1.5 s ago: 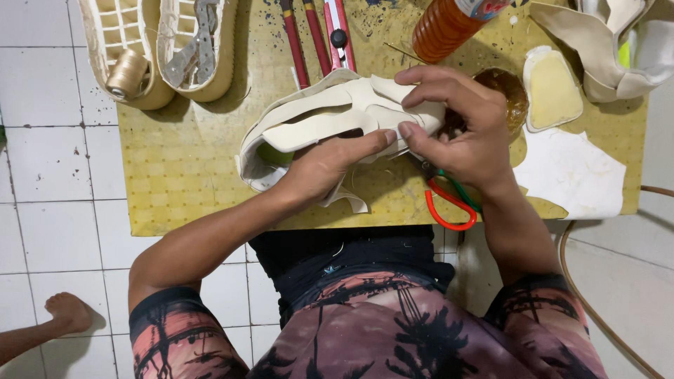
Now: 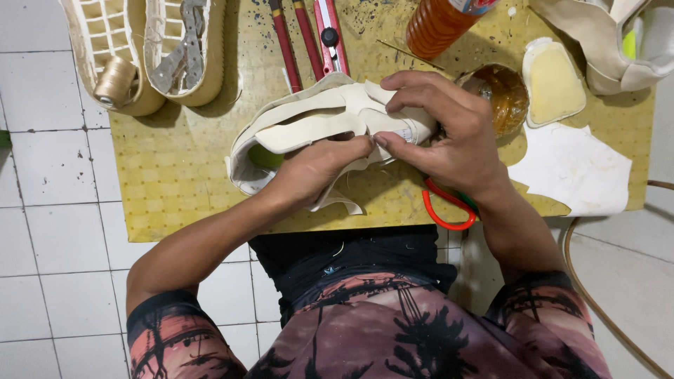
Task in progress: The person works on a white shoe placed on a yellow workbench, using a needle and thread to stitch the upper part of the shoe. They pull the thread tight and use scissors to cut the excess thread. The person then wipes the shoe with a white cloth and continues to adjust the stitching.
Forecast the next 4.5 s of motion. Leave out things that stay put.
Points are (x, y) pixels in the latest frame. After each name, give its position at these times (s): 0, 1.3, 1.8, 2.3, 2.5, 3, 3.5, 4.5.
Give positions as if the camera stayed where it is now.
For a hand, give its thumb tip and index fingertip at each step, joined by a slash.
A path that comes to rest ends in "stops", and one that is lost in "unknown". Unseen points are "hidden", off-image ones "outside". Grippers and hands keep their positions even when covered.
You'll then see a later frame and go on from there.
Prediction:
left hand: (377, 141)/(389, 156) (373, 145)/(373, 154) (365, 143)/(369, 168) (360, 137)/(360, 152) (360, 137)/(365, 151) (359, 132)/(361, 154) (359, 130)/(367, 148) (363, 131)/(374, 148)
right hand: (375, 138)/(392, 115) (378, 144)/(392, 118) (485, 65)/(474, 54) (486, 104)/(469, 115) (457, 104)/(447, 106) (429, 106)/(425, 104) (402, 121)/(419, 104) (410, 106)/(418, 101)

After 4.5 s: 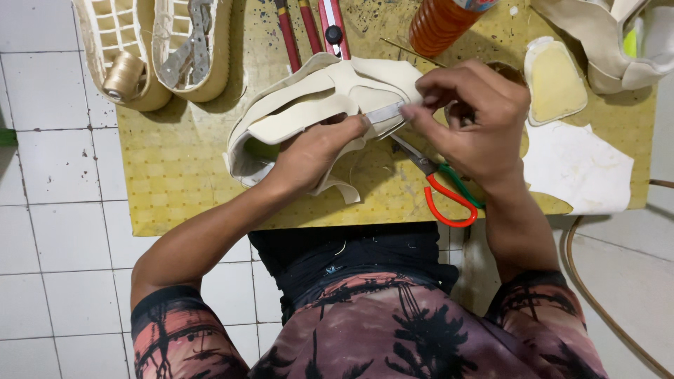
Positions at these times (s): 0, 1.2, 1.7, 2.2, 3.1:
white shoe upper: (324, 108) (326, 126) (318, 120) (315, 119) (323, 121)
left hand: (366, 125)/(376, 143) (370, 151)/(376, 144) (385, 143)/(385, 133) (366, 136)/(368, 132) (388, 143)/(396, 126)
right hand: (412, 99)/(420, 94) (413, 122)/(407, 101) (399, 122)/(405, 108) (393, 127)/(393, 120) (410, 103)/(408, 99)

